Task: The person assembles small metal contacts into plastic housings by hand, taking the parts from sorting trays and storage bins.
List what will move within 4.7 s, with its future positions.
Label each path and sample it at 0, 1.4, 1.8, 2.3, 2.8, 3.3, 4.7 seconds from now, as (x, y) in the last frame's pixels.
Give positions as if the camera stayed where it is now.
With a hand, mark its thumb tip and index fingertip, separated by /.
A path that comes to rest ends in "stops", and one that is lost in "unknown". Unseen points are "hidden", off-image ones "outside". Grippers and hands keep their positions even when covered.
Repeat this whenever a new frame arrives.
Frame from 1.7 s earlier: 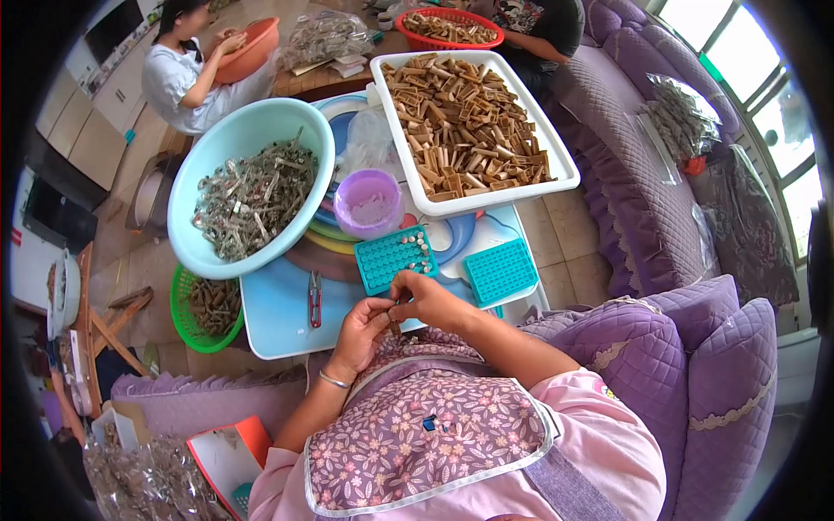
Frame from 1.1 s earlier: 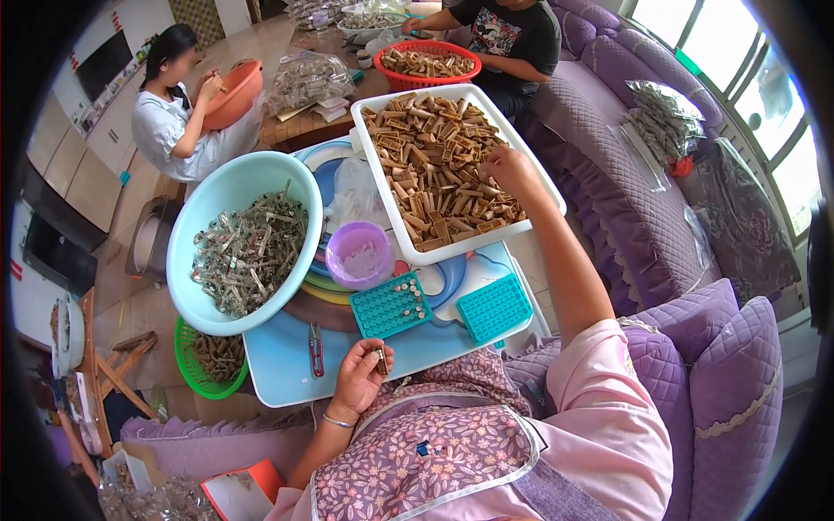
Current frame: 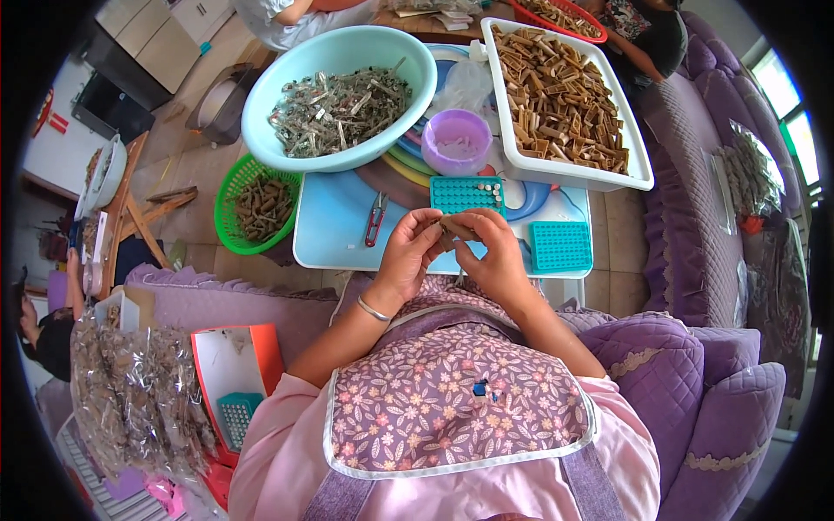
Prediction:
brown plastic housing with LED strip: (442, 234) (453, 247) (437, 235) (428, 249) (425, 242) (439, 233) (436, 243)
brown plastic cover half: (457, 229) (460, 248) (441, 236) (430, 250) (427, 242) (439, 233) (437, 243)
left hand: (437, 225)/(437, 214) (454, 252)/(450, 234) (426, 231)/(427, 219) (416, 238)/(425, 228) (415, 233)/(424, 222) (421, 224)/(432, 209) (417, 232)/(430, 216)
right hand: (460, 238)/(459, 225) (460, 259)/(461, 238) (445, 242)/(452, 226) (445, 150)/(444, 150) (461, 137)/(459, 134) (468, 187)/(475, 183) (462, 223)/(461, 216)

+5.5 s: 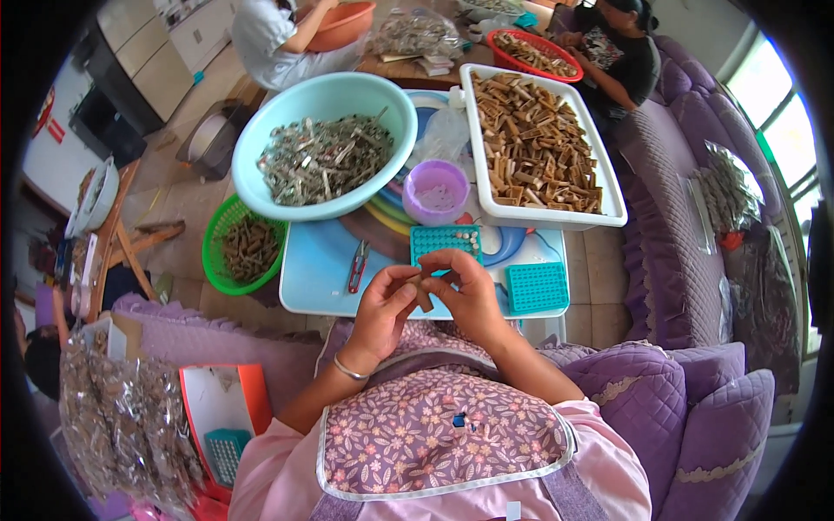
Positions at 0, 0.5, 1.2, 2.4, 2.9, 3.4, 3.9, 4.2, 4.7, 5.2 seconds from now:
brown plastic cover half: (424, 296) (420, 297) (409, 306) hidden hidden hidden hidden hidden hidden hidden
brown plastic housing half: hidden hidden hidden hidden hidden hidden (412, 297) (369, 284) (429, 277) (415, 287)
LED strip with metal contacts: hidden hidden hidden hidden hidden hidden hidden (397, 181) (452, 269) (427, 288)
left hand: (411, 286)/(414, 272) (407, 287)/(411, 277) (397, 293)/(404, 284) (447, 319)/(451, 296) (438, 324)/(434, 290) (417, 302)/(408, 269) (415, 307)/(419, 287) (379, 291)/(367, 266) (443, 288)/(433, 259) (429, 295)/(420, 271)
right hand: (427, 282)/(427, 267) (428, 291)/(433, 285) (436, 284)/(431, 278) (548, 169)/(556, 158) (516, 182)/(516, 177) (361, 180)/(345, 169) (325, 110)/(325, 99) (412, 189)/(401, 174) (451, 274)/(458, 259) (433, 293)/(438, 285)

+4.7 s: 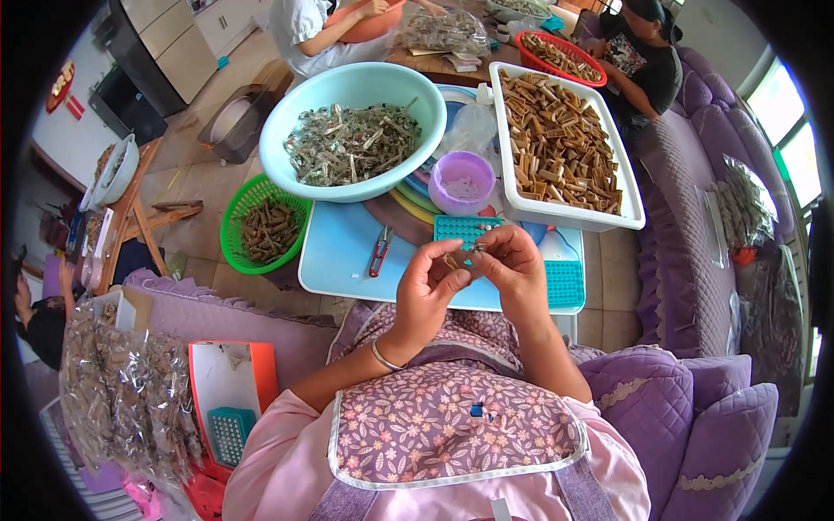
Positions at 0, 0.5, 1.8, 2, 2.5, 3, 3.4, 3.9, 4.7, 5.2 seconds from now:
brown plastic housing half: (453, 260) (439, 270) (438, 277) (435, 275) (440, 268) (437, 263) (442, 269) (446, 269) (445, 272) (447, 282)
LED strip with metal contacts: (477, 254) (451, 272) (443, 279) (440, 277) (448, 288) (447, 278) (451, 287) (447, 296) (445, 299) (445, 304)
left hand: (467, 273)/(458, 244) (452, 279)/(445, 254) (448, 287)/(448, 263) (445, 286)/(447, 261) (436, 270)/(438, 249) (435, 265)/(436, 247) (432, 259)/(440, 248) (440, 259)/(446, 250) (438, 261)/(445, 254) (445, 273)/(450, 264)
right hand: (475, 259)/(483, 246) (456, 277)/(461, 270) (453, 287)/(454, 276) (453, 286)/(450, 273) (458, 286)/(469, 272) (458, 288)/(450, 272) (492, 245)/(492, 236) (485, 232)/(488, 228) (485, 228)/(486, 221) (458, 276)/(456, 269)

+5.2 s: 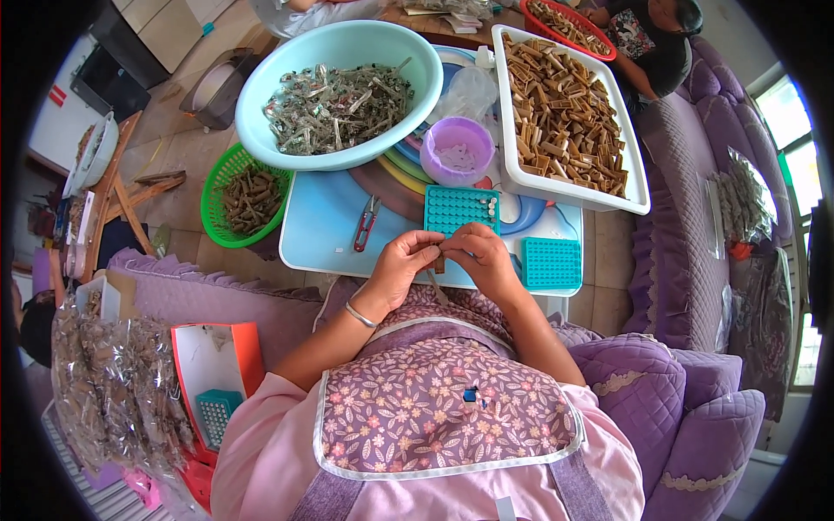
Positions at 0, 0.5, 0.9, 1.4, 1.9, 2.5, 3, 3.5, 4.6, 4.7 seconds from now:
brown plastic housing half: (438, 259) (440, 255) (440, 259) (440, 261) (442, 260) (443, 281) (431, 251) (434, 237) (436, 246) (442, 245)
LED strip with metal contacts: (435, 283) (435, 282) (435, 282) (434, 284) (439, 284) (436, 281) (433, 278) (438, 269) (441, 274) (452, 276)
brown plastic cover half: hidden hidden hidden hidden hidden hidden hidden (466, 202) (445, 251) (448, 247)
left hand: (436, 249)/(441, 239) (435, 245)/(441, 236) (438, 249)/(443, 239) (440, 254)/(446, 245) (438, 247)/(445, 240) (442, 267)/(445, 259) (426, 237)/(433, 229) (426, 225)/(431, 215) (442, 251)/(437, 223) (446, 255)/(443, 225)
right hand: (450, 254)/(448, 246) (479, 230)/(478, 220) (451, 246)/(458, 243) (482, 231)/(488, 229) (488, 226)/(489, 223) (451, 271)/(458, 261) (556, 150)/(554, 144) (475, 218)/(483, 207) (443, 262)/(446, 242) (449, 262)/(453, 242)

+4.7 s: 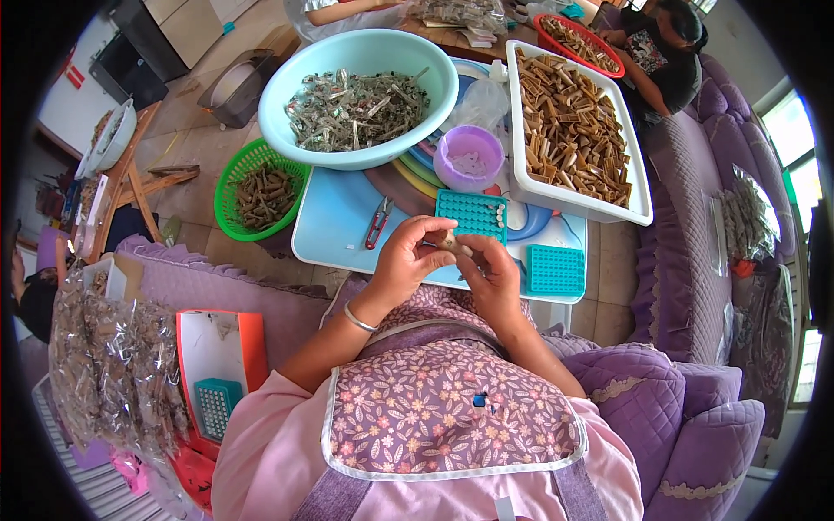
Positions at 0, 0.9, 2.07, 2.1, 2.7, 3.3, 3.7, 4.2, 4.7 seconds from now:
brown plastic housing half: (451, 244) (433, 236) (441, 257) (440, 257) (442, 258) (441, 257) (446, 256) stops
LED strip with metal contacts: (460, 274) (449, 271) hidden hidden (445, 298) (444, 296) (442, 296) (451, 297) hidden
brown plastic cover half: (457, 246) (434, 236) (442, 258) (441, 258) (444, 259) (442, 258) (446, 258) stops
left hand: (455, 253)/(453, 224) (416, 232)/(423, 213) (428, 239)/(440, 229) (427, 239)/(440, 228) (430, 241)/(438, 229) (425, 241)/(434, 230) (437, 247)/(438, 233) stops
right hand: (457, 261)/(462, 242) (487, 304)/(493, 256) (465, 245)/(459, 233) (465, 244)/(459, 234) (456, 244)/(459, 240) (455, 245)/(459, 241) (453, 245)/(456, 240) (463, 243)/(464, 241) (462, 246)/(464, 242)

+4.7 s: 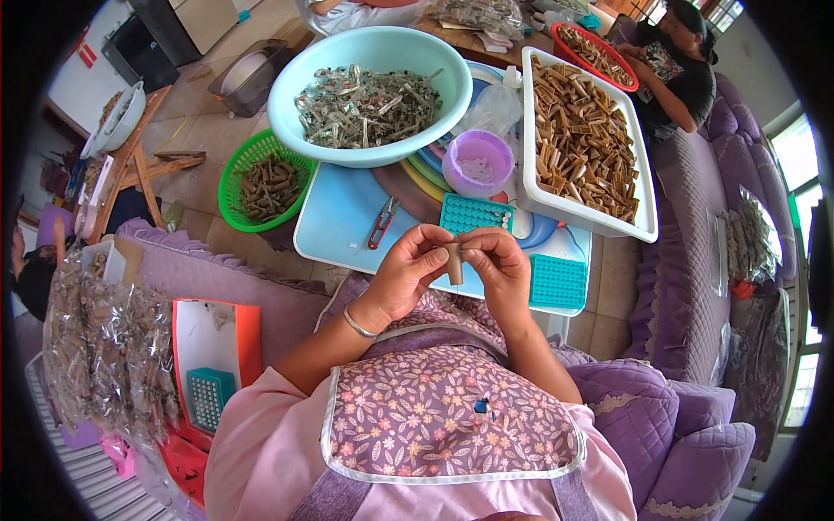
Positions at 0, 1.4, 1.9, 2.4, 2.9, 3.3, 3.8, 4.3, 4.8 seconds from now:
brown plastic housing half: (453, 264) (454, 269) (440, 267) (254, 215) hidden hidden hidden hidden hidden
brown plastic cover half: (455, 266) (454, 271) (442, 268) (254, 215) hidden hidden hidden hidden hidden
brown plastic housing half: hidden hidden hidden hidden hidden (590, 158) (523, 211) hidden hidden
left hand: (442, 250)/(447, 238) (446, 255)/(446, 246) (432, 261)/(441, 241) (245, 224)/(242, 213) (230, 172)/(219, 172) (382, 223)/(380, 209) (501, 229)/(498, 198) (453, 267)/(458, 265) (458, 267)/(465, 264)
right hand: (466, 253)/(469, 249) (467, 263)/(469, 258) (452, 262)/(457, 245) (482, 259)/(487, 252) (595, 186)/(600, 177) (589, 159)/(594, 154) (533, 226)/(540, 220) (606, 141)/(608, 137) (583, 139)/(588, 133)

